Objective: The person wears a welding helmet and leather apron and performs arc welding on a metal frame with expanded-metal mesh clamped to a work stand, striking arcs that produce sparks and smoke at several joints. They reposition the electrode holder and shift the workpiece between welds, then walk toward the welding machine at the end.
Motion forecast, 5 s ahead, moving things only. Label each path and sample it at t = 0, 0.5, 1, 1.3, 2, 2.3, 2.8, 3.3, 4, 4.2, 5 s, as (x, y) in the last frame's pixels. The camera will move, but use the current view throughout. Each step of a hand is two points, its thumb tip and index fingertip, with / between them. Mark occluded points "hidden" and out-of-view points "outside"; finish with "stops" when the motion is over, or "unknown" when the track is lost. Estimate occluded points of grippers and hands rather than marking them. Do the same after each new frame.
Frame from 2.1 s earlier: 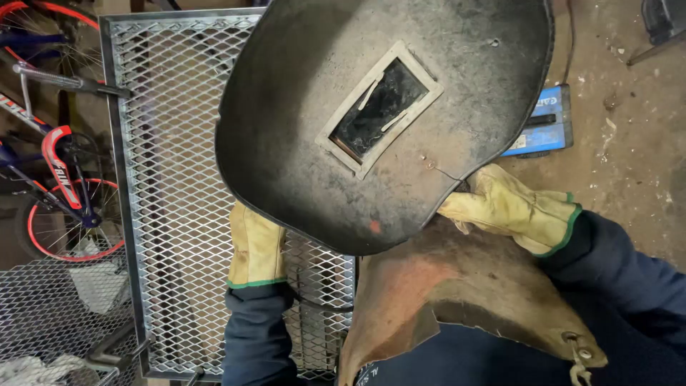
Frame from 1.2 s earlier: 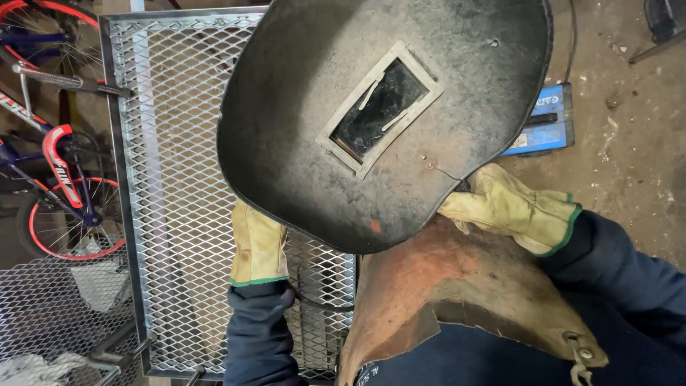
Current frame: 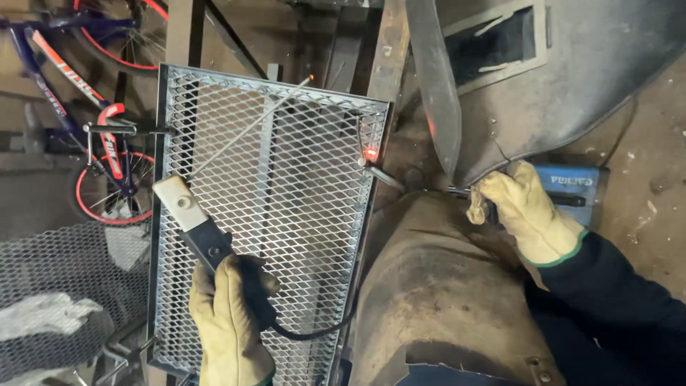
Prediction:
black handheld welding shield: (520, 64) (509, 31) (436, 49) (437, 58) (466, 71) (456, 75) (361, 146) (357, 145) (359, 142) (363, 135) (470, 78)
black and white electrode holder with rod: (208, 240) (194, 247) (217, 250) (257, 239) (286, 220) (289, 215) hidden hidden hidden hidden (296, 229)
left hand: (228, 255)/(241, 257) (222, 265)/(218, 257) (236, 265)/(220, 254) (271, 257)/(254, 249) (291, 235)/(270, 223) (291, 231)/(269, 221) (302, 223)/(285, 210) (302, 200)/(291, 190) (293, 226)/(277, 207) (292, 230)/(275, 210) (300, 246)/(283, 226)
right hand: (483, 180)/(480, 199) (465, 172)/(470, 205) (427, 195)/(436, 210) (423, 196)/(426, 213) (438, 207)/(430, 200) (427, 203)/(423, 188) (385, 236)/(388, 237) (379, 237)/(380, 233) (385, 235)/(386, 236) (387, 230)/(392, 238) (443, 205)/(431, 208)

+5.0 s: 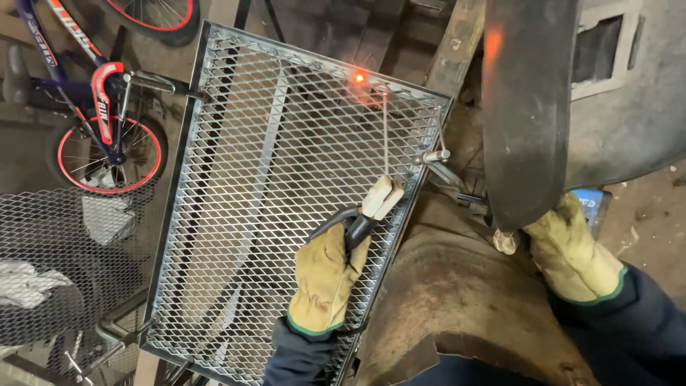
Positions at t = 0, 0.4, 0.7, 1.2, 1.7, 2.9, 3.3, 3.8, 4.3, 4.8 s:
black handheld welding shield: (573, 86) (572, 96) (536, 110) (455, 154) (455, 153) (588, 90) (588, 92) (593, 98) (612, 99) outside
black and white electrode holder with rod: (366, 219) (376, 216) (379, 216) hidden hidden (349, 215) (346, 219) (349, 219) (348, 222) (309, 225)
left hand: (366, 238)/(354, 214) (374, 235)/(359, 210) (378, 233)/(363, 215) (375, 230)/(362, 210) (349, 190)/(341, 179) (359, 231)/(344, 213) (355, 236)/(340, 221) (358, 239)/(342, 209) (359, 242)/(342, 219) (331, 247)/(308, 237)
right hand: (516, 211)/(499, 214) (526, 217)/(509, 195) (492, 242)/(483, 231) (464, 252)/(463, 255) (473, 255)/(467, 255) (528, 196)/(513, 218) (531, 208)/(513, 232) (540, 205)/(518, 222) (541, 214)/(518, 224) (591, 203)/(566, 197)

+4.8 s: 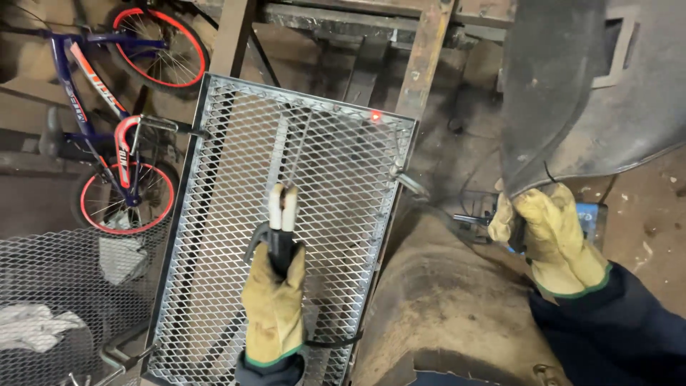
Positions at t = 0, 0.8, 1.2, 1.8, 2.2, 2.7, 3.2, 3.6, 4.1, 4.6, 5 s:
black handheld welding shield: (590, 75) (590, 72) (579, 82) (578, 119) (563, 136) (553, 143) (442, 182) (439, 183) (435, 183) (432, 181) (476, 153)
black and white electrode holder with rod: (281, 234) (290, 224) (289, 227) (298, 223) (309, 215) (314, 215) hidden hidden hidden hidden (312, 205)
left hand: (301, 252)/(281, 245) (292, 248)/(298, 234) (301, 253)/(287, 233) (306, 255)/(297, 234) (314, 244)/(300, 220) (311, 244)/(305, 221) (322, 236)/(313, 209) (321, 226)/(310, 202) (315, 217)/(306, 200) (319, 230)/(306, 207) (319, 233)/(304, 211)
right hand: (520, 193)/(504, 191) (541, 162)/(537, 181) (537, 172)/(526, 188) (517, 236)/(515, 248) (503, 255)/(497, 253) (495, 247)/(489, 254) (458, 270)/(457, 273) (455, 273)/(448, 264) (451, 271)/(444, 260) (451, 268)/(444, 261) (471, 266)/(466, 264)

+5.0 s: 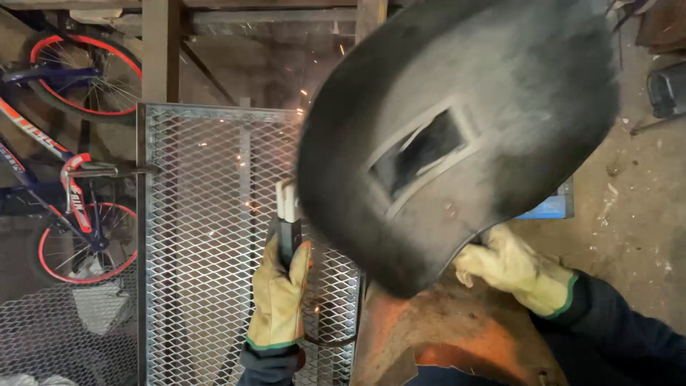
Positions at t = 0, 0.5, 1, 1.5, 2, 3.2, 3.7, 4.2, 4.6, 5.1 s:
black handheld welding shield: (445, 139) (576, 89) (537, 107) (498, 119) (417, 163) (532, 151) (435, 187) (373, 210) (388, 243) (467, 334)
black and white electrode holder with rod: (288, 223) (280, 224) (293, 214) (304, 212) hidden (244, 242) outside outside outside outside
left hand: (301, 250)/(281, 230) (297, 251)/(279, 235) (309, 240)/(296, 225) (317, 238)/(296, 218) (315, 231)/(297, 210) (270, 253)/(270, 245) outside outside outside outside
right hand: (459, 255)/(455, 254) (508, 205)/(495, 206) (493, 221)/(483, 232) (477, 237)/(471, 239) (444, 254)/(440, 250) (541, 291)/(534, 294) unknown

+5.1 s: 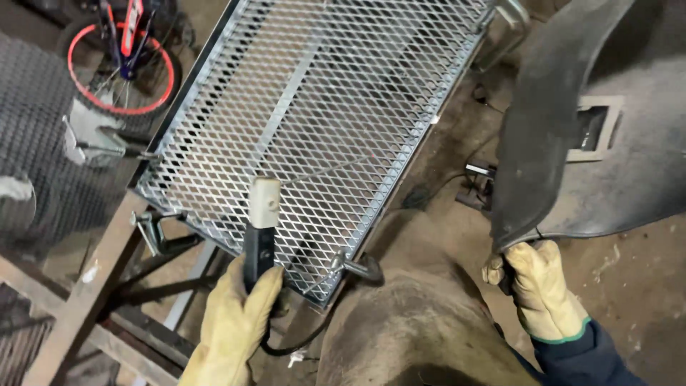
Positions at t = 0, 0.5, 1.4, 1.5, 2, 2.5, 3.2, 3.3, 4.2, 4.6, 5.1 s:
black handheld welding shield: (590, 123) (580, 169) (576, 184) (570, 183) (454, 203) (449, 204) (445, 205) (446, 205) (553, 189) (550, 193) (545, 195)
black and white electrode holder with rod: (260, 234) (307, 208) (316, 207) (317, 208) (301, 228) hidden hidden hidden (291, 234) (299, 235) (301, 234)
left hand: (278, 272)/(266, 259) (313, 242)/(297, 214) (320, 239)/(307, 210) (321, 238)/(307, 208) (322, 236)/(308, 202) (299, 225)/(316, 207) (307, 230)/(318, 211) (306, 229)/(315, 209) (295, 264)/(283, 239) (301, 267)/(288, 236) (303, 264)/(292, 235)
right hand: (512, 247)/(505, 263) (493, 272)/(486, 291) (487, 285)/(476, 294) (485, 285)/(473, 291) (434, 290)/(426, 280) (433, 293)/(424, 274) (431, 293)/(425, 269) (432, 294)/(425, 270) (479, 288)/(471, 295) (474, 295)/(466, 299) (474, 295)/(463, 299)

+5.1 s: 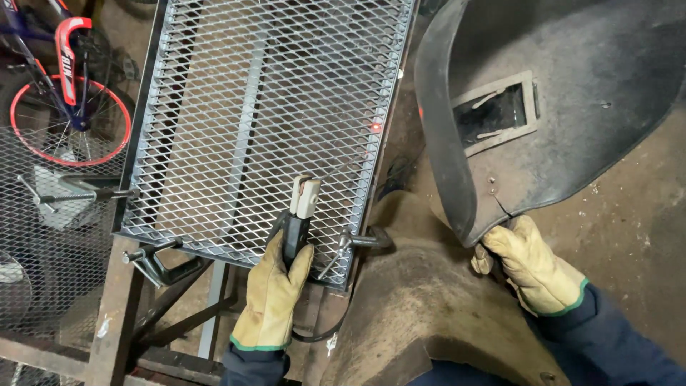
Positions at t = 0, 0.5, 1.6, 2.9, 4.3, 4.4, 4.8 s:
black handheld welding shield: (525, 109) (430, 160) (416, 169) (493, 65) (499, 170) (490, 171) (425, 205)
black and white electrode holder with rod: (299, 222) (295, 236) hidden (280, 291) (299, 251) (301, 249) hidden
left hand: (309, 251)/(291, 227) (315, 248)/(298, 221) (273, 231)/(297, 212) (309, 316)/(279, 310) (308, 281)/(289, 256) (310, 277)/(289, 254) (299, 272)/(298, 245)
right hand: (483, 228)/(474, 237) (448, 252)/(436, 241) (442, 258)/(430, 238) (491, 180)/(499, 195) (465, 278)/(456, 286) (466, 284)/(457, 291) (435, 299)/(427, 282)

